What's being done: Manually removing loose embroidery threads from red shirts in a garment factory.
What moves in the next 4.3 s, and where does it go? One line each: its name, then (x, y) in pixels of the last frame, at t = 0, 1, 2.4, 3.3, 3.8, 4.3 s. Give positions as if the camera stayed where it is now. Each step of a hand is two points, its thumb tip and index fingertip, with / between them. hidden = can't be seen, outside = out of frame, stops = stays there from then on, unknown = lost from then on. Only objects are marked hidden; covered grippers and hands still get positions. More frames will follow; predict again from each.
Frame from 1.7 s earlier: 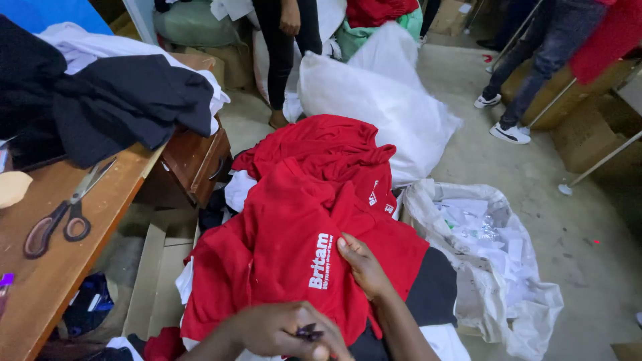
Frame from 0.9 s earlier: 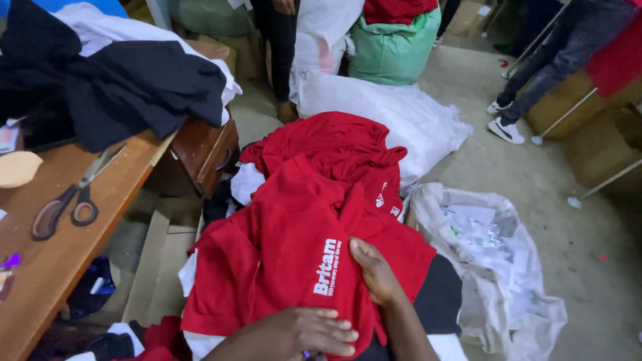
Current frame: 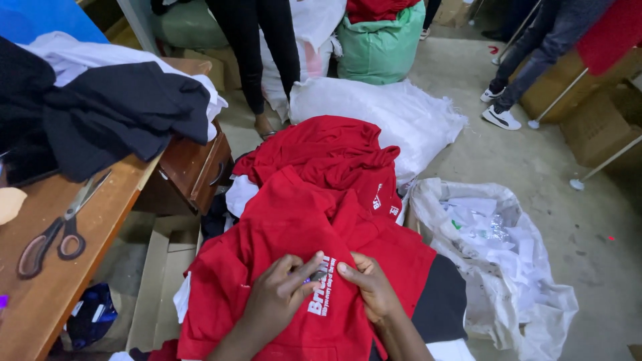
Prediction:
red shirt with white Britam logo: (299, 263) (296, 267) (301, 257) (261, 218) (277, 251) (290, 256)
small purple thread snips: (315, 277) (320, 272) (309, 258) (166, 265) (228, 298) (253, 333)
left hand: (313, 285)/(319, 254) (318, 278)/(322, 260) (322, 253)/(336, 248) (173, 251)/(183, 235) (262, 285)/(253, 269) (275, 353)/(278, 294)
right hand: (338, 267)/(328, 261) (337, 268)/(327, 264) (358, 189)/(361, 195) (310, 288)/(294, 289) (311, 285)/(312, 291) (337, 248)/(333, 251)

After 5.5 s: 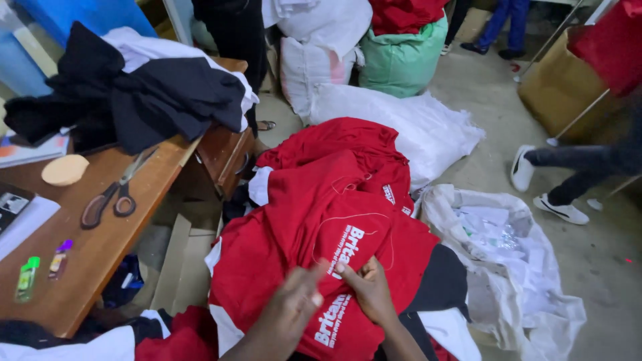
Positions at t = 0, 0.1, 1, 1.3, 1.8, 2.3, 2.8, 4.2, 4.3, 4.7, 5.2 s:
small purple thread snips: (309, 293) (311, 292) (321, 287) (322, 288) (324, 283) (326, 282) (326, 283) (334, 253) stops
left hand: (318, 293)/(325, 261) (322, 296)/(331, 266) (327, 297)/(322, 273) (326, 298)/(325, 275) (323, 296)/(321, 274) (323, 298)/(321, 273) (327, 291)/(326, 262) (331, 262)/(337, 243) stops
right hand: (338, 267)/(344, 262) (342, 267)/(344, 257) (345, 266)/(343, 254) (345, 269)/(346, 256) (346, 269)/(345, 256) (346, 269)/(344, 259) (341, 274)/(341, 266) (355, 256)/(350, 245) stops

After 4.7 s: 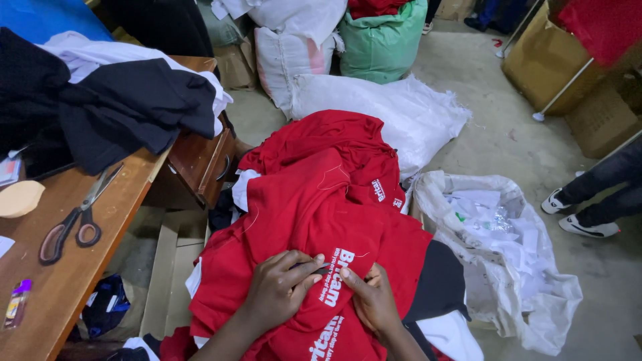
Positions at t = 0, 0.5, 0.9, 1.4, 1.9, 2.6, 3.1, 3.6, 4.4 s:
left hand: (317, 275)/(323, 258) (318, 276)/(323, 259) (318, 271)/(324, 258) (320, 270)/(325, 252) (322, 270)/(327, 253) (322, 268)/(327, 252) (320, 266)/(328, 253) (337, 282)/(327, 259) (334, 278)/(329, 258)
right hand: (344, 271)/(337, 256) (344, 272)/(338, 256) (341, 271)/(338, 258) (339, 276)/(334, 261) (340, 275)/(337, 259) (337, 275)/(334, 263) (336, 277)/(332, 266) stops

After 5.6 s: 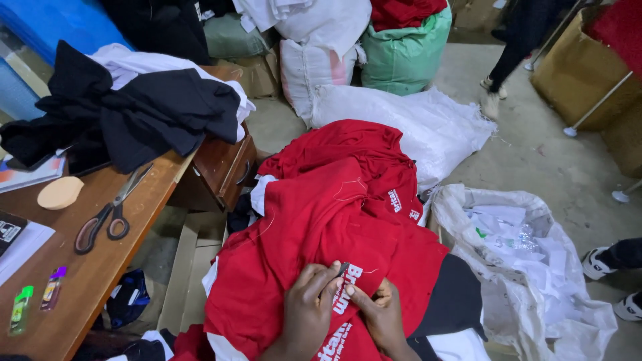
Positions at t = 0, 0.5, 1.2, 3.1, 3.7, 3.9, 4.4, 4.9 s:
red shirt with white Britam logo: (326, 255) (324, 256) (320, 252) (314, 260) (335, 248) (332, 247) stops
small purple thread snips: (339, 274) (335, 272) (328, 289) (163, 275) (346, 286) (340, 279) (345, 279) (348, 277)
left hand: (336, 280)/(339, 262) (338, 279)/(336, 260) (345, 289)/(360, 291) (174, 266)/(173, 244) (340, 294)/(352, 274) (335, 291)/(346, 264) (336, 288)/(351, 264) (339, 282)/(350, 266)
right hand: (347, 288)/(346, 279) (349, 288)/(347, 280) (358, 286)/(368, 285) (350, 282)/(361, 291) (376, 278)/(374, 285) (378, 280)/(373, 264) (374, 283)/(369, 272) (372, 285)/(368, 268)

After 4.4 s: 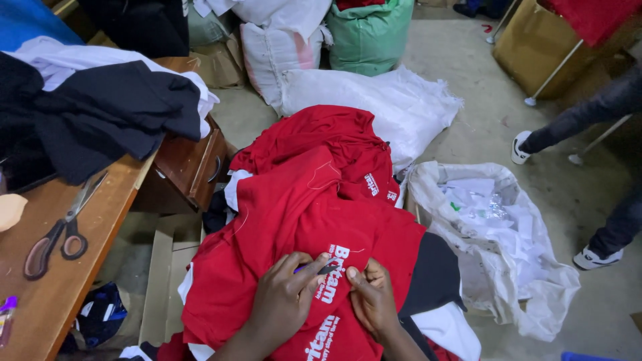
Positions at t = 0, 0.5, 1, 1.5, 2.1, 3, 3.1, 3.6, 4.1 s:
small purple thread snips: (321, 269) (324, 267) (322, 265) (322, 284) (321, 283) (327, 282) (328, 284) (324, 285) (330, 278)
left hand: (313, 279)/(326, 253) (315, 273)/(325, 256) (316, 270)/(326, 257) (319, 292)/(328, 269) (314, 292)/(327, 267) (318, 295)/(326, 271) (318, 297)/(328, 271) (320, 296)/(329, 273) (322, 291)/(331, 271)
right hand: (350, 270)/(344, 259) (349, 272)/(343, 256) (347, 272)/(341, 255) (353, 269)/(350, 270) (355, 271)/(348, 270) (353, 272)/(351, 278) (353, 272)/(351, 279) (351, 272)/(355, 286) (352, 273)/(358, 289)

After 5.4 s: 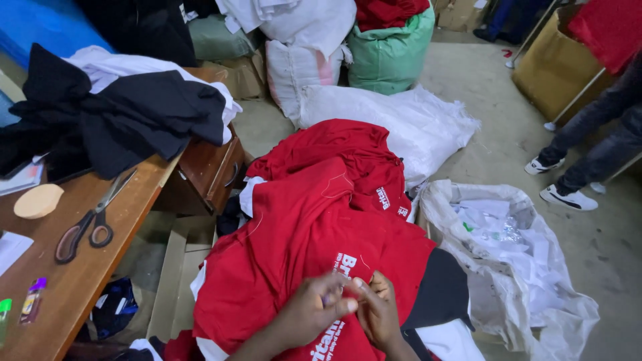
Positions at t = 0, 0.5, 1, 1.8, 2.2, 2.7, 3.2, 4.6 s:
left hand: (355, 303)/(360, 294) (334, 339)/(358, 323) (310, 346)/(338, 336) (304, 327)/(313, 297) (324, 301)/(328, 264) (315, 299)/(326, 274) (314, 299)/(326, 277) (319, 293)/(330, 273)
right hand: (356, 281)/(374, 295) (368, 274)/(374, 266) (338, 278)/(330, 275) (337, 268)/(331, 267) (352, 271)/(343, 276) (348, 275)/(345, 272) stops

